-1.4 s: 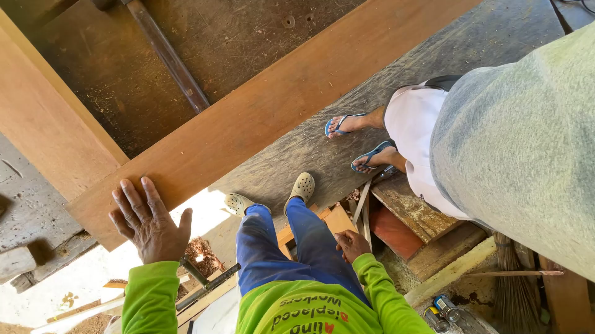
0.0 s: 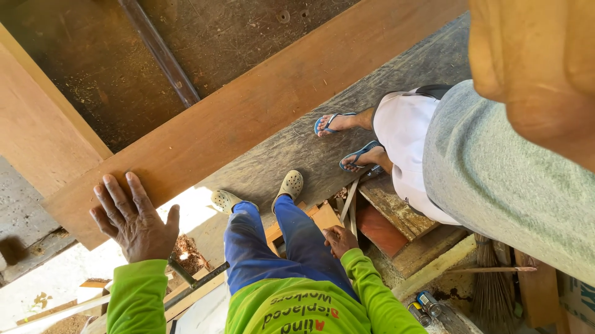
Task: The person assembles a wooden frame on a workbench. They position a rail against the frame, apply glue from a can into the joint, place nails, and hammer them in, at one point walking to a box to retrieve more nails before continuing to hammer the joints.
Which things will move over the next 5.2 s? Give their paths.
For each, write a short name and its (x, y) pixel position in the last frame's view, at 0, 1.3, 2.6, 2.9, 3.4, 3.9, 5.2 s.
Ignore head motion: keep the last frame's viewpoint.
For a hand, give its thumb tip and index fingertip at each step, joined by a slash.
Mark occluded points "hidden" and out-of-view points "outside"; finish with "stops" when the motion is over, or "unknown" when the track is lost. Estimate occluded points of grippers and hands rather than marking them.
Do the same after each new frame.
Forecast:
left hand: (177, 208)/(127, 177) (174, 208)/(124, 179) (171, 209)/(120, 178) (169, 211)/(117, 182) (158, 260)/(144, 247) (80, 288)/(64, 282) outside
right hand: (324, 231)/(323, 236) (326, 232)/(325, 236) (321, 233)/(321, 237) (317, 232)/(318, 236) (318, 209)/(320, 212) (263, 204)/(267, 202) outside

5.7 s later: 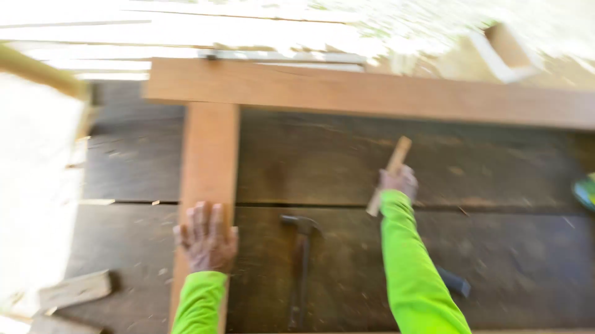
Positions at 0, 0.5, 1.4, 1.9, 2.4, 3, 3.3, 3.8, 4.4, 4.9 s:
flat pale wooden stick: (390, 176) (285, 131) (253, 120) (234, 115) (224, 122) (266, 145) (260, 138) (272, 132) (271, 132) (285, 205)
right hand: (382, 170)/(392, 170) (281, 138)/(278, 123) (248, 121)/(247, 112) (232, 115)/(229, 109) (224, 122)/(220, 115) (265, 144)/(264, 139) (259, 138)/(258, 136) (266, 127)/(266, 126) (267, 127)/(267, 125) (285, 211)/(287, 200)

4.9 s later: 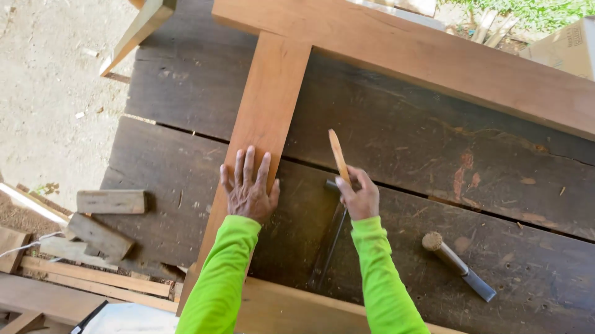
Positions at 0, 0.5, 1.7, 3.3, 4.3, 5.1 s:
flat pale wooden stick: (344, 173) (388, 253) (372, 308) hidden hidden hidden
left hand: (276, 183)/(265, 155) (274, 209)/(264, 188) outside unknown
right hand: (339, 179)/(343, 168) (382, 253)/(390, 243) (305, 313)/(307, 304) outside outside outside

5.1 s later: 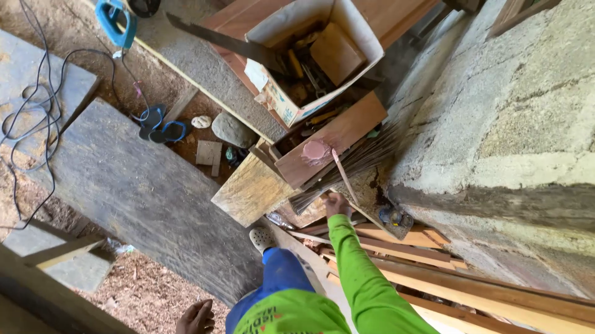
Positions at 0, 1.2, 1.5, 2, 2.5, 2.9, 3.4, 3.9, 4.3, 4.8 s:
wooden board with pink epoxy blob: (332, 138) (325, 141) (286, 181) (251, 177) (212, 171) (179, 167) (159, 111) (166, 22) (175, 16) (183, 19)
thin mixing stick with pink tip: (345, 177) (355, 188) (340, 210) (288, 217) (292, 224) (294, 229) (266, 193) (198, 117) (206, 89) (205, 61)
left hand: (211, 296)/(214, 296) (285, 176)/(282, 168) (239, 240)/(239, 230) unknown
right hand: (326, 197)/(329, 192) (352, 193)/(355, 194) (337, 217)/(340, 219) (293, 225)/(296, 220) (279, 256)/(280, 248) (297, 233)/(299, 225) (260, 195)/(265, 189) (198, 130)/(205, 128) (207, 98)/(213, 97) (210, 72)/(214, 67)

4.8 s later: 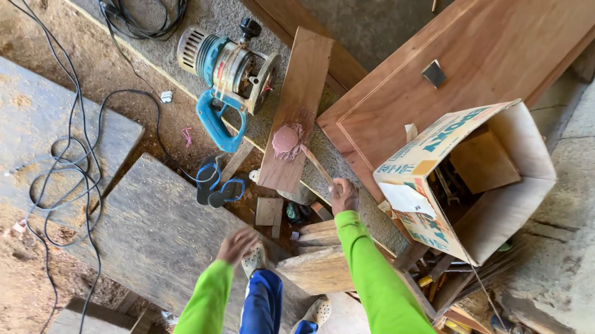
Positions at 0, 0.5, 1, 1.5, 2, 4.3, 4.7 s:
thin mixing stick with pink tip: (321, 169) (327, 185) (327, 185) (327, 185) hidden hidden hidden
left hand: (251, 236)/(251, 229) (242, 292)/(249, 281) outside outside outside unknown
right hand: (331, 187)/(336, 181) (332, 293)/(336, 282) outside outside outside outside outside

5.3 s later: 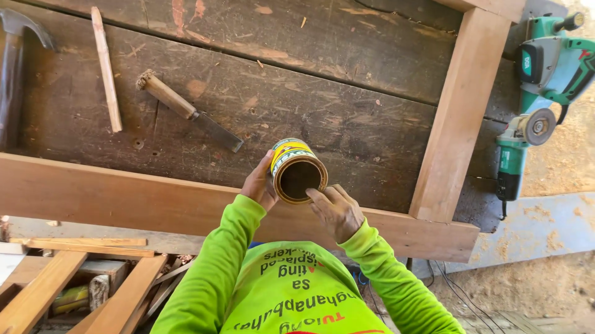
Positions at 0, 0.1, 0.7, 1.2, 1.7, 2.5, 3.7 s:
open green and yellow tin can: (297, 171) (301, 170) (305, 155) (295, 161) (291, 161) (301, 180) (203, 318)
left hand: (269, 152)/(285, 154) (271, 154)/(286, 155) (263, 147)/(270, 147) (276, 152)/(272, 136) (278, 175)/(275, 148) (293, 186)/(288, 161) outside/(181, 318)
right hand: (313, 206)/(311, 188) (314, 208)/(314, 185) (318, 175)/(316, 169) (305, 167)/(301, 160) (304, 163)/(298, 148) (321, 168)/(316, 145) (203, 245)/(207, 243)

